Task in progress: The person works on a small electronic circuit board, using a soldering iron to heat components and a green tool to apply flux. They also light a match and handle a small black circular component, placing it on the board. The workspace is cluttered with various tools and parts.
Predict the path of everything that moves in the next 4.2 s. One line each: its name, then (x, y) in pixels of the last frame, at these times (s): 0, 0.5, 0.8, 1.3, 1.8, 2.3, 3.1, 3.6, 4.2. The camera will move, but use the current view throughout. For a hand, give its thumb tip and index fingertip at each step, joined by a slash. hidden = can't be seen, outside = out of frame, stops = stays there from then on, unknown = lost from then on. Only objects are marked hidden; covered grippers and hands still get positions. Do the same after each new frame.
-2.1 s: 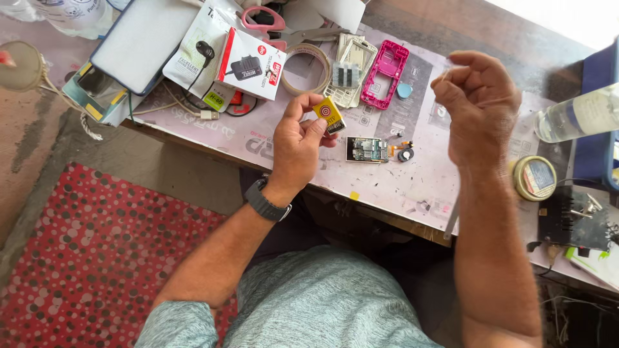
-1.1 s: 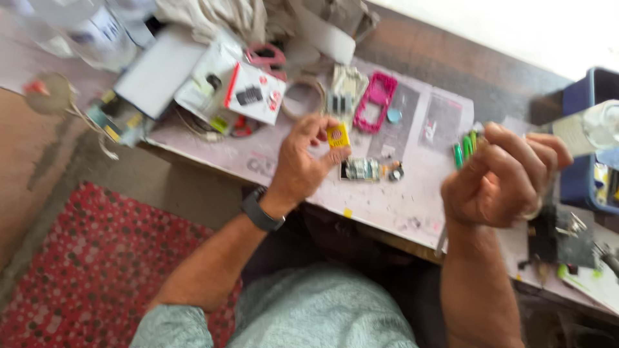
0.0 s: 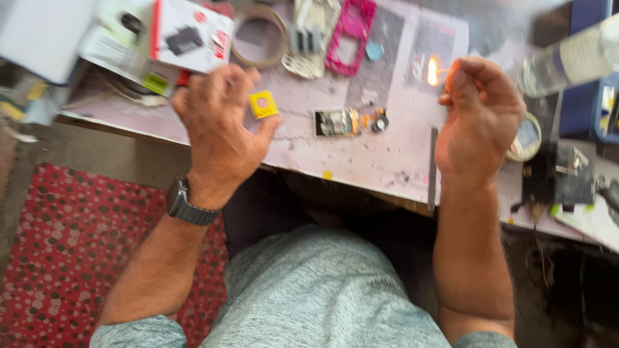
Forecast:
matchstick: (442, 71) (390, 136) (380, 130) stops
left hand: (281, 117)/(259, 78) (324, 122)/(321, 107) (325, 123)/(317, 105) stops
right hand: (458, 70)/(465, 62) (396, 145)/(399, 140) (389, 137)/(409, 131) stops

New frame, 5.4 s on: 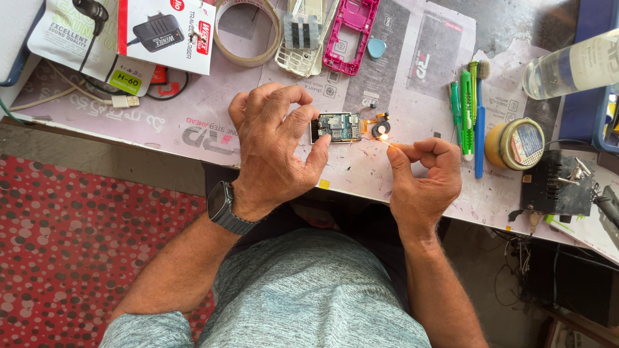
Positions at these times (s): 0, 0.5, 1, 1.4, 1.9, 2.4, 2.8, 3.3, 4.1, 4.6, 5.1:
matchstick: (387, 142) (388, 143) (405, 187) hidden hidden hidden hidden hidden hidden hidden hidden
small phone circuit board: (338, 127) (337, 127) (337, 125) (343, 132) hidden hidden hidden hidden (353, 116) stops
left hand: (325, 140)/(315, 117) (325, 139)/(315, 116) (327, 135)/(316, 109) (333, 149)/(339, 130) (362, 144)/(359, 131) (366, 146)/(362, 137) (365, 139)/(361, 138) (370, 142)/(366, 138) (370, 139)/(364, 137) (365, 139)/(364, 140) (366, 141)/(360, 145)
right hand: (392, 148)/(418, 144) (392, 148)/(418, 144) (450, 129)/(463, 124) (521, 69)/(525, 80) (420, 156)/(422, 154) (379, 149)/(382, 143) (374, 145)/(378, 138) (373, 142)/(374, 139) (375, 143)/(376, 139) (368, 143)/(371, 143) (379, 157)/(382, 160)

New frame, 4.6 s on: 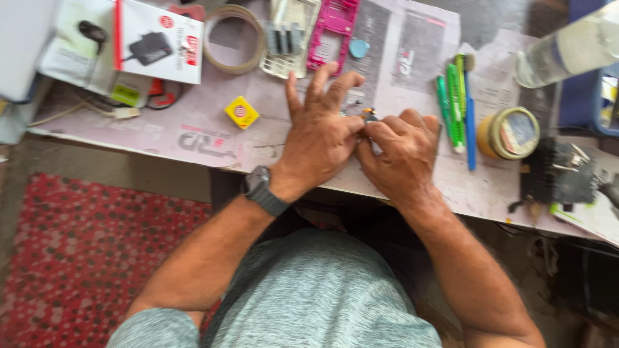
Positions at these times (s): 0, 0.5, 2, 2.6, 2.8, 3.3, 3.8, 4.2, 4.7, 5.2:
right hand: (360, 134)/(362, 133) (372, 147)/(373, 149) (362, 136)/(362, 134) (373, 145)/(376, 147) (371, 140)/(371, 139) (364, 138)/(365, 137) stops

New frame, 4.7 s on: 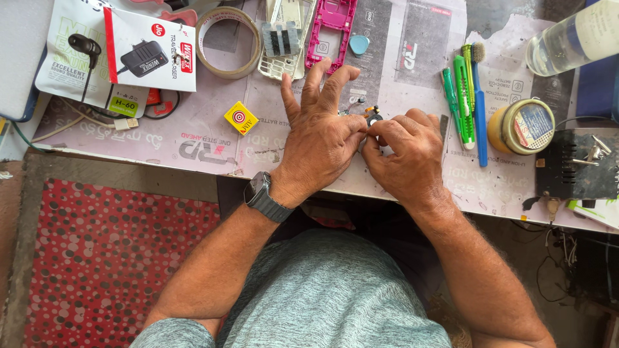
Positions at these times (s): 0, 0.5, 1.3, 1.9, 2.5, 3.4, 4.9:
small phone circuit board: (344, 113) (343, 113) (347, 124) (351, 132) (318, 127) (316, 119) (362, 201)
left hand: (368, 132)/(367, 133) (367, 133)/(365, 137) (368, 132)/(370, 130) (360, 135)/(360, 122) (333, 147)/(332, 118) (332, 148)/(330, 140) (329, 145)/(320, 120)
right hand: (372, 134)/(370, 132) (373, 133)/(372, 134) (375, 133)/(377, 133) (400, 145)/(401, 145) (420, 133)/(420, 125) (377, 135)/(381, 136) (311, 222)/(421, 236)

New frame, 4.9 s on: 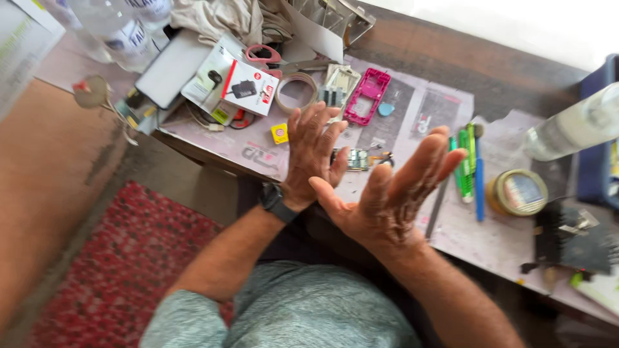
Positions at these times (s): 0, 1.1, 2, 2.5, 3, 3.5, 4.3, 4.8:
small phone circuit board: (353, 159) hidden hidden hidden hidden hidden (346, 125) (345, 128)
small round black speaker: (388, 162) (385, 176) (386, 180) (385, 180) (385, 186) (384, 189) (383, 183) (382, 183)
left hand: (344, 146)/(341, 121) (344, 149)/(349, 139) (353, 149)/(365, 112) (361, 146)/(371, 113) (360, 149)/(368, 113) (360, 148)/(368, 115) stops
right hand: (313, 185)/(384, 168) (370, 161)/(372, 151) (369, 161)/(371, 154) (368, 161)/(369, 154) (376, 164)/(376, 156) (375, 167)/(376, 158) (367, 156)/(368, 151) (372, 158)/(370, 155)

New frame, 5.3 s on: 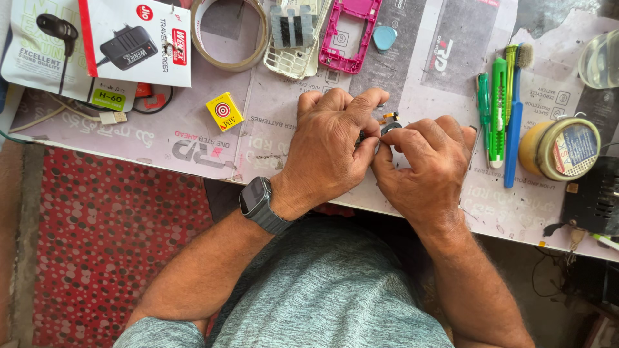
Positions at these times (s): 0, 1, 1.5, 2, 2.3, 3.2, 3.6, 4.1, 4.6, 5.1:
left hand: (374, 140)/(386, 91) (375, 139)/(377, 107) (372, 135)/(373, 102) stops

